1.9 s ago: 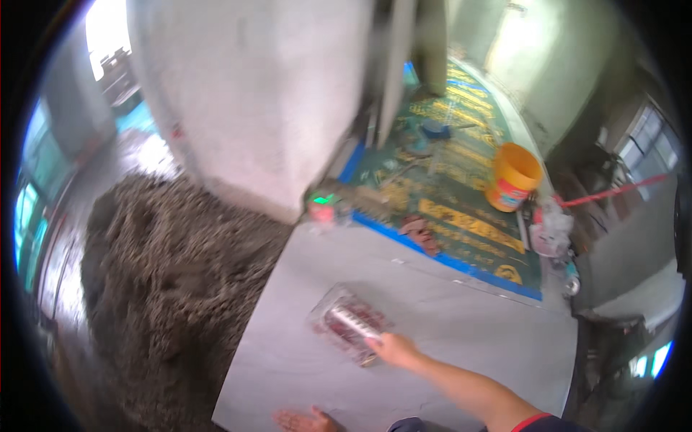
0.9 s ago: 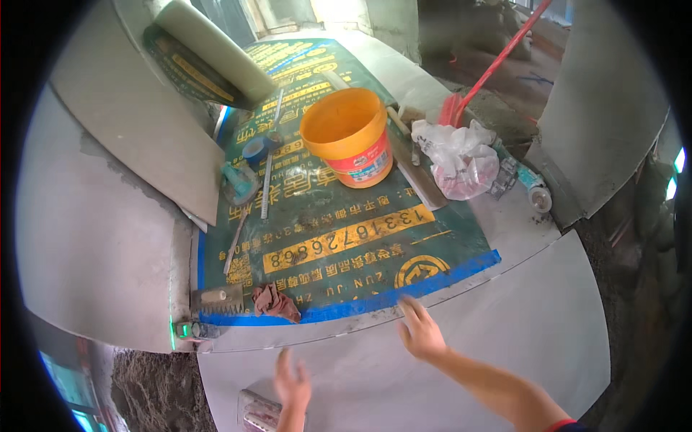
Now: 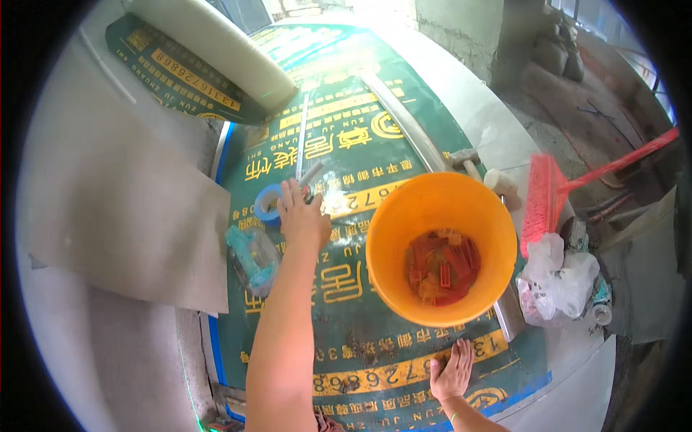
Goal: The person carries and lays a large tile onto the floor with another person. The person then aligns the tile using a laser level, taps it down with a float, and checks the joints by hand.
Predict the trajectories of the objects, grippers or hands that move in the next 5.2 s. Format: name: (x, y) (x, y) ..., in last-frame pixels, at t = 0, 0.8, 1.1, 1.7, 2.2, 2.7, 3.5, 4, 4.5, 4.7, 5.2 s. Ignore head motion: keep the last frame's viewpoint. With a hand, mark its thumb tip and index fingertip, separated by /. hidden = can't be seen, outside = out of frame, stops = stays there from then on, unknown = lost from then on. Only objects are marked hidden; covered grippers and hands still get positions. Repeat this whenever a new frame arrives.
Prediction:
steel ruler gauge on blue-taped round base: (304, 192) (321, 243) outside hidden outside outside outside outside outside outside outside
left hand: (328, 218)/(319, 197) (295, 298)/(255, 261) outside unknown
right hand: (433, 361)/(456, 344) (434, 359)/(458, 341) (442, 345)/(464, 329) (519, 423)/(522, 412) unknown

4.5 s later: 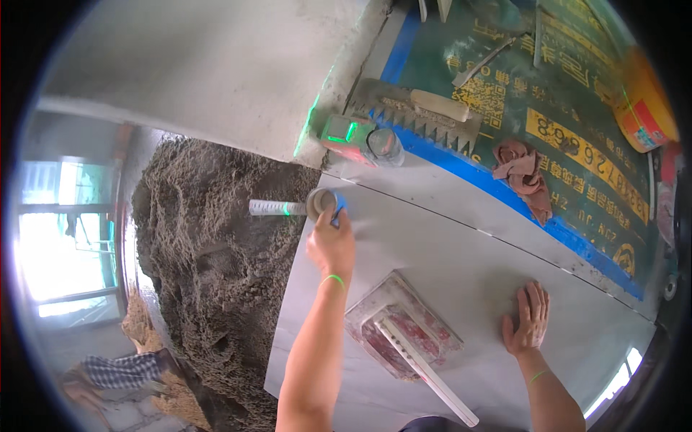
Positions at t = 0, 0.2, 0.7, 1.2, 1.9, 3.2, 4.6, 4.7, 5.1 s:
steel ruler gauge on blue-taped round base: (323, 205) (324, 193) (322, 195) (312, 191) (559, 417) (647, 336) outside stops
left hand: (343, 214)/(331, 209) (343, 200)/(330, 196) (340, 200)/(331, 199) (315, 192)/(317, 188) (539, 419)/(547, 412) (605, 322)/(615, 300) unknown
right hand: (510, 318)/(522, 290) (507, 321)/(520, 292) (503, 326)/(518, 297) (489, 323)/(505, 292) outside/(573, 394) (641, 334)/(648, 339) (531, 425)/(546, 425) (530, 415)/(545, 415) (535, 412)/(551, 411)

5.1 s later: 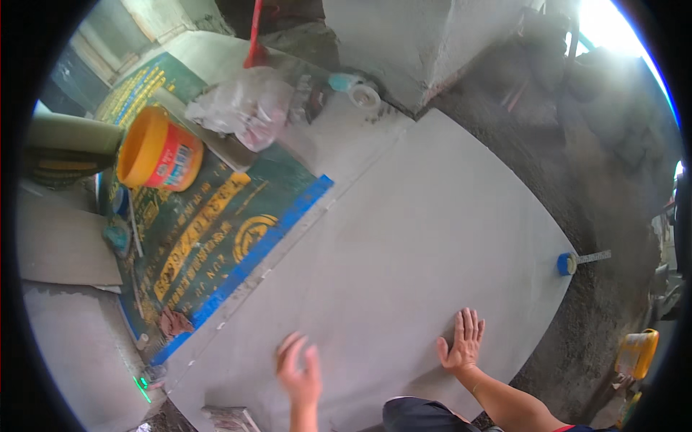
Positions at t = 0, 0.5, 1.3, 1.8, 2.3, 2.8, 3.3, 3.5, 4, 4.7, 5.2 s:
rubber tapping float with white handle: (230, 420) (230, 420) (477, 335) (518, 323) (540, 302) (541, 299) (561, 268) (593, 250) (522, 194) (390, 248) (409, 284)
left hand: (305, 353)/(296, 345) (267, 402)/(238, 401) (339, 363)/(309, 371) (334, 366)/(303, 372) (331, 365)/(300, 372) (331, 362)/(300, 369) (337, 366)/(306, 372) (339, 361)/(307, 364) (338, 315)/(306, 292) (329, 276)/(299, 249) (327, 277)/(298, 249)
right hand: (441, 341)/(462, 314) (359, 370)/(367, 348) (489, 360)/(492, 367) (522, 338)/(516, 353) (543, 315)/(530, 336) (547, 312)/(536, 334) (567, 285)/(555, 308) (569, 289)/(553, 304) (521, 225)/(514, 245) (457, 262)/(466, 288) (440, 304)/(455, 323)

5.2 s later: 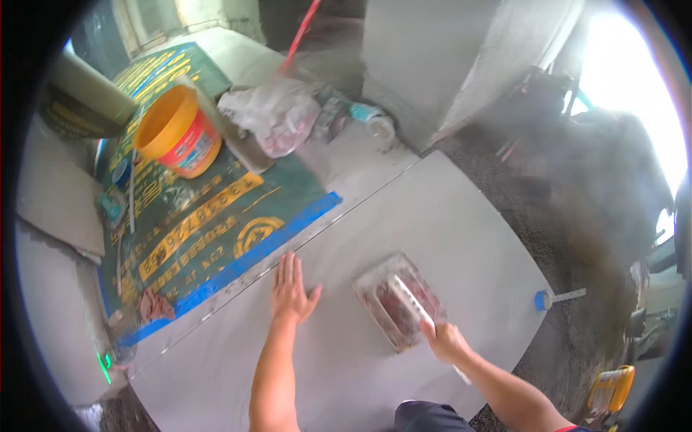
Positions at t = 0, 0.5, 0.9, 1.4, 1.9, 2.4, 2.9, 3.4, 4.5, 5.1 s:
rubber tapping float with white handle: (399, 300) (526, 323) (434, 314) (461, 354) (432, 336) (436, 335) (440, 368) (469, 398) (463, 368) (465, 361)
left hand: (318, 287)/(296, 256) (338, 361)/(306, 343) (356, 380)/(322, 368) (360, 376)/(328, 365) outside/(474, 431) (411, 428)/(397, 413) (382, 427)/(358, 415) (381, 429)/(356, 420) (391, 417)/(365, 420) (384, 407)/(355, 412)
right hand: (425, 323)/(436, 344) (520, 366)/(515, 379) (455, 332)/(461, 345) (489, 378)/(495, 378) (457, 345)/(465, 350) (455, 343)/(463, 345) (454, 385)/(463, 372) (496, 423)/(495, 422) (497, 382)/(493, 393) (482, 376)/(482, 390)

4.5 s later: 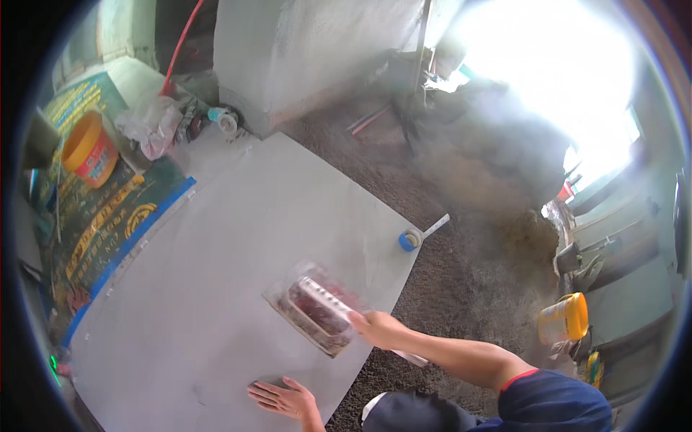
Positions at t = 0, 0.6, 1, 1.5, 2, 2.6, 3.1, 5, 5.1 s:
rubber tapping float with white handle: (317, 307) (331, 308) (387, 265) (379, 261) (368, 244) (349, 184) (277, 195) (224, 310) (210, 322)
left hand: (282, 380)/(254, 383) (270, 369)/(242, 375) (254, 355)/(225, 362) (248, 347)/(219, 353) (244, 349)/(217, 354) (242, 325)/(211, 330) (245, 315)/(212, 317) (202, 419)/outside (202, 416)/outside
right hand: (358, 317)/(369, 335) (351, 319)/(366, 338) (394, 299)/(397, 313) (396, 280)/(398, 300) (387, 264)/(389, 277) (378, 202)/(379, 226) (316, 211)/(324, 235) (250, 310)/(271, 310) (245, 318)/(265, 316)

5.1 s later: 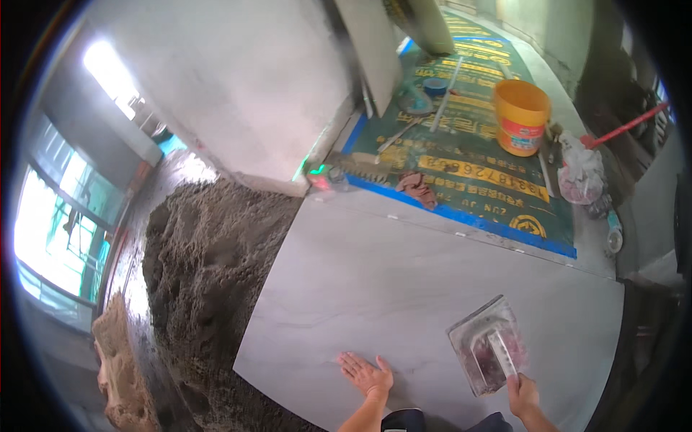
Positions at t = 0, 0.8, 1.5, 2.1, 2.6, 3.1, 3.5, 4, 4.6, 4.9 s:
rubber tapping float with white handle: (488, 346) (394, 268) (380, 288) (533, 376) (533, 415) (530, 422) (541, 392) (524, 404) outside outside
left hand: (381, 358)/(348, 355) (382, 352)/(356, 347) (384, 352)/(359, 346) (378, 349)/(349, 344) (370, 337)/(340, 331) (363, 331)/(334, 324) (467, 359)/(446, 346) (492, 345)/(470, 331) stops
right hand: (511, 379)/(512, 388) (427, 330)/(440, 340) (388, 303)/(409, 315) (515, 420)/(508, 428) outside outside (549, 412)/(525, 427) outside outside outside

